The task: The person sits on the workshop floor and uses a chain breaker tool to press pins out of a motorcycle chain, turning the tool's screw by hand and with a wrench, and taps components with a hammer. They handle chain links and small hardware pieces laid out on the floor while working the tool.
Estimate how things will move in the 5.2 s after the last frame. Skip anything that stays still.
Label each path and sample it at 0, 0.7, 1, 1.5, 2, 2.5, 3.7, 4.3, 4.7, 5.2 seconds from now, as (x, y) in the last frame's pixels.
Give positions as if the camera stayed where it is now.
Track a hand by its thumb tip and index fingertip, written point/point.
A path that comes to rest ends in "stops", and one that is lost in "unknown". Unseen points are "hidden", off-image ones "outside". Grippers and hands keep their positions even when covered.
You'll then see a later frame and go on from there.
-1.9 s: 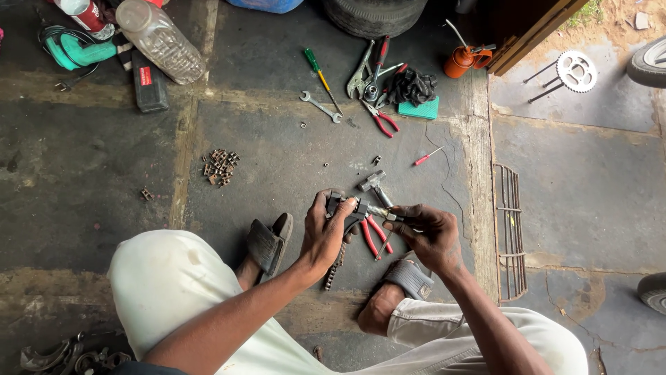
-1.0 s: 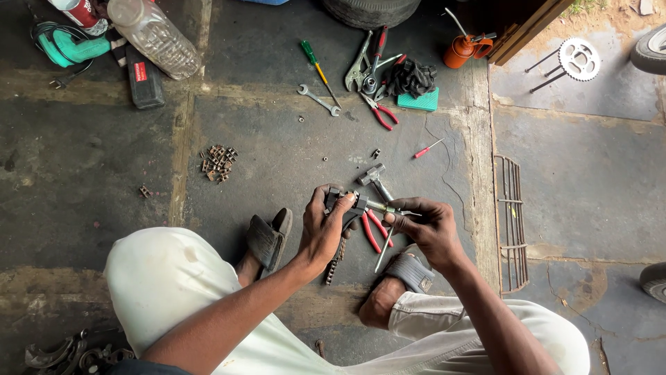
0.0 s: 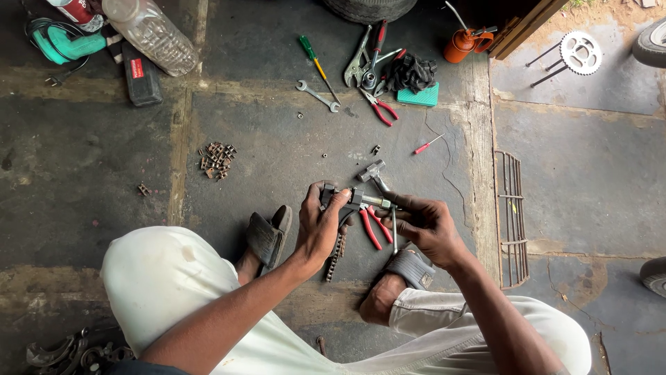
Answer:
right hand: (391, 228)/(385, 196) (385, 214)/(384, 210) (389, 208)/(388, 193) (386, 226)/(387, 195) (388, 218)/(387, 204) (383, 245)/(393, 176) (395, 207)/(390, 199) (390, 211)/(387, 193) (387, 218)/(383, 199) (378, 222)/(380, 215)

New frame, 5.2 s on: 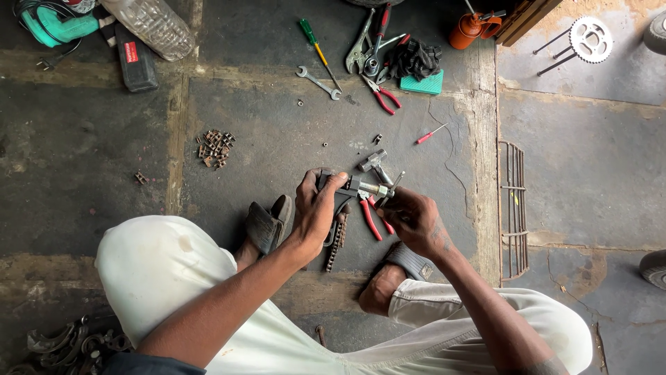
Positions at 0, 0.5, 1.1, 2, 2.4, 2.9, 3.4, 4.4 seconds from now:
right hand: (379, 211)/(381, 205) (371, 226)/(373, 215) (372, 251)/(375, 236) (394, 235)/(385, 200) (403, 219)/(403, 167) (400, 220)/(398, 165) (387, 235)/(384, 187) (391, 257)/(376, 233)

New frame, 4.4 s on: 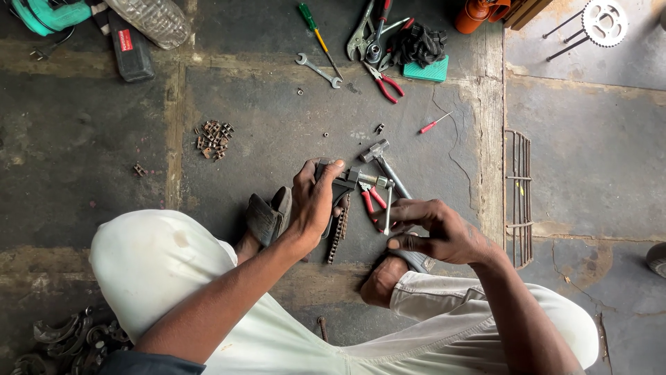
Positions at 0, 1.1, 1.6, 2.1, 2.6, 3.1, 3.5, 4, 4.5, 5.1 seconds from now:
left hand: (340, 163)/(337, 175) (346, 169)/(345, 179) (345, 169)/(344, 178) (343, 167)/(343, 177) (342, 168)/(341, 176) (348, 171)/(345, 179) (350, 173)/(347, 183) (349, 173)/(348, 182) (345, 169)/(343, 178) (335, 162)/(334, 172)
right hand: (391, 251)/(376, 226) (409, 202)/(406, 150) (403, 216)/(391, 176) (391, 249)/(381, 228) (400, 258)/(386, 232) (401, 236)/(388, 178) (404, 225)/(401, 156) (399, 216)/(397, 159) (384, 208)/(386, 177) (371, 252)/(378, 236)

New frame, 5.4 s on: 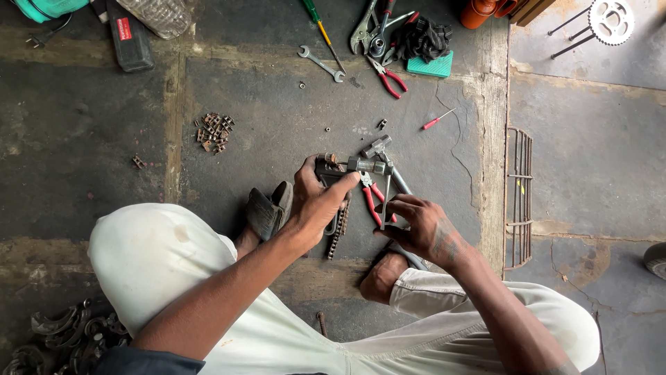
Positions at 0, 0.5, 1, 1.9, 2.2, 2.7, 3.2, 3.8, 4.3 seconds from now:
chain breaker tool: (353, 167) (361, 175) (361, 175) (360, 174) (363, 174) (369, 195) (375, 205) (379, 210) (380, 195)
short rusty chain piece: (332, 160) (347, 166) (347, 166) (346, 166) (350, 165) (358, 179) (367, 191) (371, 198) (369, 187)
left hand: (354, 172)/(342, 168) (368, 193)/(350, 172) (364, 192)/(340, 166) (364, 190)/(345, 169) (366, 192)/(350, 171) (380, 218)/(363, 188) (379, 228)/(364, 190) (385, 226)/(368, 199) (387, 208)/(371, 188)
right hand: (380, 235)/(385, 214) (386, 224)/(394, 185) (379, 231)/(384, 191) (379, 241)/(399, 159) (390, 232)/(399, 166) (390, 235)/(393, 188) (403, 211)/(397, 198) (400, 210)/(402, 201) (404, 211)/(413, 190)

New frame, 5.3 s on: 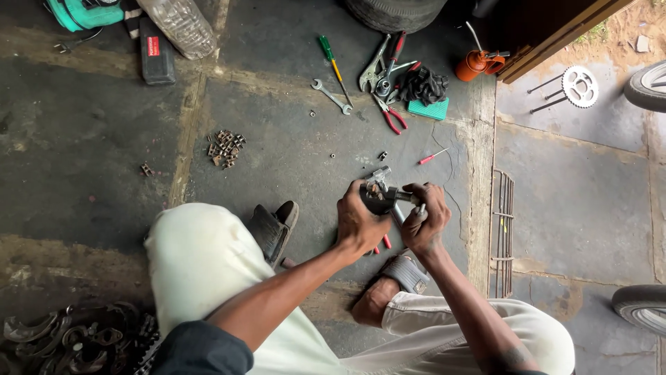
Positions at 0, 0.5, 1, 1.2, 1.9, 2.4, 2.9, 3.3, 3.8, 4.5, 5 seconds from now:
chain breaker tool: (387, 197) (395, 190) (382, 196) (378, 187) (377, 188) (377, 195) (378, 195) (376, 203) (381, 228) (385, 246) (390, 261)
short rusty chain piece: (375, 191) (384, 182) (366, 186) (361, 176) (362, 180) (364, 187) (364, 186) (362, 191) (374, 216) (378, 236) (379, 250)
left hand: (391, 212)/(377, 194) (391, 196)/(382, 171) (388, 209)/(366, 181) (384, 202)/(362, 176) (382, 205)/(360, 176) (386, 212)/(365, 184) (382, 211)/(361, 181) (375, 223)/(362, 188) (380, 253)/(372, 212) (386, 270)/(385, 229) (397, 284)/(395, 253)
right hand: (416, 205)/(409, 188) (440, 188)/(413, 188) (402, 200)/(400, 184) (400, 203)/(405, 174) (412, 195)/(402, 185) (421, 190)/(412, 183) (417, 223)/(408, 183) (404, 234)/(406, 188) (389, 246)/(386, 227) (389, 276)/(395, 253) (404, 285)/(395, 281)

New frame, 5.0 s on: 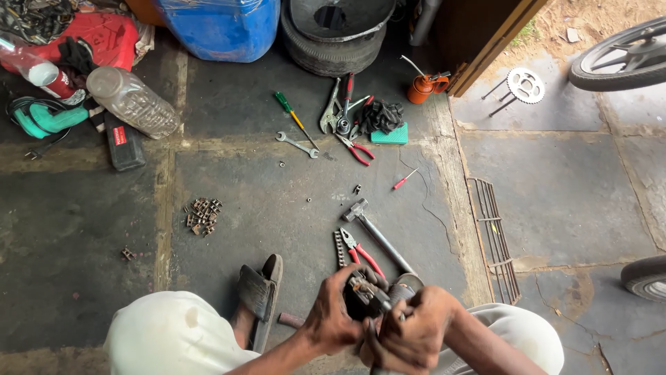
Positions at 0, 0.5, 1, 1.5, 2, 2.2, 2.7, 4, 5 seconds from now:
chain breaker tool: (373, 296) (366, 276) (362, 219) (361, 215) (358, 188) (362, 180) (349, 207) (358, 176) (358, 200)
short rusty chain piece: (360, 286) (360, 268) (352, 215) (351, 208) (347, 183) (351, 176) (335, 200) (337, 168) (338, 194)
left hand: (383, 318)/(377, 286) (378, 286)/(363, 256) (372, 232)/(357, 207) (378, 232)/(364, 209) (370, 198)/(353, 179) (370, 190)/(344, 172) (357, 217)/(336, 192) (371, 179)/(343, 161) (357, 205)/(334, 182)
right hand: (389, 318)/(381, 314) (377, 296)/(371, 293) (380, 207)/(373, 205) (377, 196)/(369, 195) (387, 156)/(377, 170) (394, 134)/(386, 161) (381, 223)/(373, 189) (386, 182)/(391, 170) (390, 189)/(378, 204)

